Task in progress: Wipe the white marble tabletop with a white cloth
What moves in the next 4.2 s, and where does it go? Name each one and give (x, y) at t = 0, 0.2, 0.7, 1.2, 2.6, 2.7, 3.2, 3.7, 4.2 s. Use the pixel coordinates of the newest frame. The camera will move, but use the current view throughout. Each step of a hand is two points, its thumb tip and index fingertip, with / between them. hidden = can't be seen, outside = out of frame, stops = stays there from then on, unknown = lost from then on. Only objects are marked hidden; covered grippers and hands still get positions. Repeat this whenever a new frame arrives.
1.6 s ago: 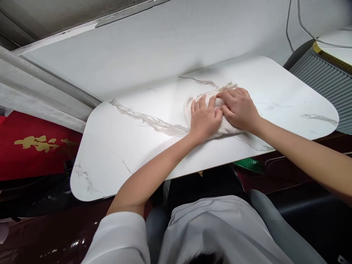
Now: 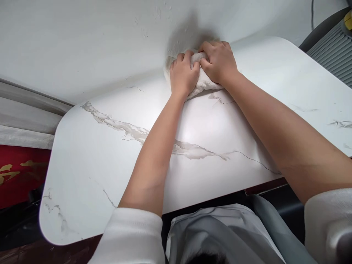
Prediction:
white cloth: (197, 72) (197, 72) (200, 77) (218, 102) (240, 147) (239, 145) (233, 108) (226, 83) (222, 69)
left hand: (201, 59)/(200, 53) (205, 59)/(202, 48) (197, 71)/(199, 61) (215, 99)/(213, 86) (244, 148)/(235, 125) (243, 145)/(235, 122) (233, 105)/(231, 89) (225, 78)/(228, 68) (228, 59)/(225, 53)
right hand: (198, 54)/(195, 57) (202, 57)/(198, 56) (207, 68)/(200, 63) (225, 92)/(214, 85) (254, 142)/(239, 128) (252, 138)/(237, 125) (239, 97)/(230, 91) (229, 69)/(224, 68) (231, 62)/(223, 57)

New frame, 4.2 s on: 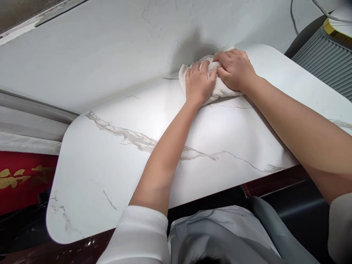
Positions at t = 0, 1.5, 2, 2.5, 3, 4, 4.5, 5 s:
white cloth: (212, 76) (212, 70) (219, 79) (242, 109) (269, 138) (262, 104) (254, 87) (249, 76)
left hand: (215, 68)/(213, 61) (209, 62)/(210, 55) (217, 75)/(214, 66) (242, 106)/(235, 92) (276, 137)/(270, 117) (263, 100)/(259, 87) (255, 83)/(253, 72) (250, 71)/(246, 62)
right hand: (220, 70)/(212, 65) (217, 58)/(219, 52) (226, 70)/(224, 62) (252, 100)/(246, 88) (287, 131)/(277, 113) (270, 95)/(261, 83) (264, 78)/(257, 68) (257, 67)/(250, 59)

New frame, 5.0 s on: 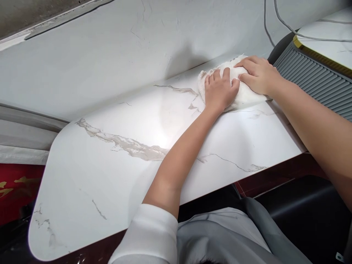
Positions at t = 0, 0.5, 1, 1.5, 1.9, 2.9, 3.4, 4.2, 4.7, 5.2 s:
white cloth: (233, 84) (232, 81) (227, 76) (226, 72) (225, 67) (275, 118) (273, 145) (213, 88) (203, 80) (202, 79)
left hand: (232, 79)/(229, 71) (230, 76)/(230, 68) (231, 69)/(229, 61) (223, 63)/(223, 59) (223, 59)/(223, 54) (278, 113)/(276, 100) (276, 144)/(270, 122) (212, 82)/(211, 73) (205, 71)/(204, 60) (200, 72)/(198, 64)
right hand: (239, 75)/(233, 68) (238, 72)/(231, 66) (233, 67)/(228, 61) (231, 58)/(226, 55) (228, 49)/(226, 50) (289, 109)/(283, 95) (286, 138)/(279, 110) (218, 78)/(212, 71) (205, 68)/(200, 64) (206, 71)/(200, 63)

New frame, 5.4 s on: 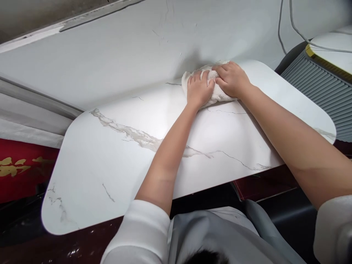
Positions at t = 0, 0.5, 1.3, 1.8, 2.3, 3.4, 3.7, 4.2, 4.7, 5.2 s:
white cloth: (211, 84) (214, 117) (207, 152) (184, 113) (175, 95) (179, 123) (183, 152) (171, 164) (150, 123) (145, 105)
left hand: (210, 79)/(208, 72) (213, 112)/(211, 100) (205, 148)/(205, 131) (181, 107)/(183, 98) (172, 87)/(175, 82) (174, 119)/(174, 108) (177, 146)/(176, 132) (165, 160)/(164, 144) (144, 119)/(148, 111) (139, 99)/(142, 94)
right hand: (215, 76)/(210, 70) (219, 110)/(213, 97) (210, 145)/(208, 124) (187, 107)/(183, 98) (176, 85)/(175, 83) (180, 118)/(177, 105) (184, 147)/(180, 128) (170, 159)/(166, 139) (149, 118)/(148, 110) (142, 96)/(143, 93)

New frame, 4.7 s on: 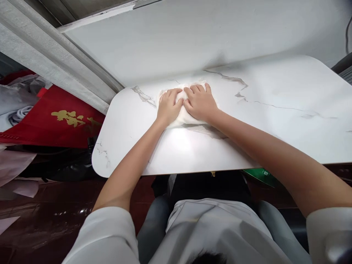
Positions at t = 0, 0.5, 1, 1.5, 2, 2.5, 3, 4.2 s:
white cloth: (184, 105) (180, 88) (180, 83) (182, 98) (181, 141) (171, 143) (155, 110) (152, 94)
left hand: (180, 99)/(184, 93) (176, 81)/(180, 77) (176, 76)/(179, 72) (177, 94)/(180, 87) (174, 138)/(177, 126) (163, 138)/(166, 126) (149, 106)/(151, 99) (147, 90)/(150, 84)
right hand: (186, 98)/(184, 92) (181, 78)/(180, 76) (176, 70)/(181, 72) (184, 93)/(182, 85) (180, 140)/(179, 123) (168, 140)/(167, 123) (153, 105)/(152, 99) (151, 88)/(152, 83)

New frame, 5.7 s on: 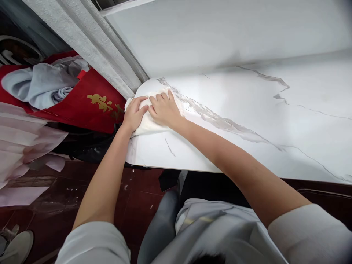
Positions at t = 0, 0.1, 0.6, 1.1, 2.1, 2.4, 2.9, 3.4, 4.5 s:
white cloth: (151, 111) (151, 106) (155, 89) (154, 85) (142, 118) (139, 129) (142, 140) (163, 102) (179, 88)
left hand: (147, 106)/(149, 99) (148, 100)/(150, 94) (149, 85)/(151, 78) (149, 79)/(151, 74) (133, 114)/(137, 104) (132, 125)/(136, 114) (135, 136)/(140, 123) (157, 98)/(159, 90) (174, 82)/(176, 76)
right hand: (151, 104)/(152, 101) (153, 97)/(154, 96) (157, 80)/(158, 79) (148, 70)/(155, 72) (138, 116)/(142, 103) (136, 128)/(140, 113) (139, 139)/(142, 123) (163, 98)/(162, 91) (182, 83)/(180, 77)

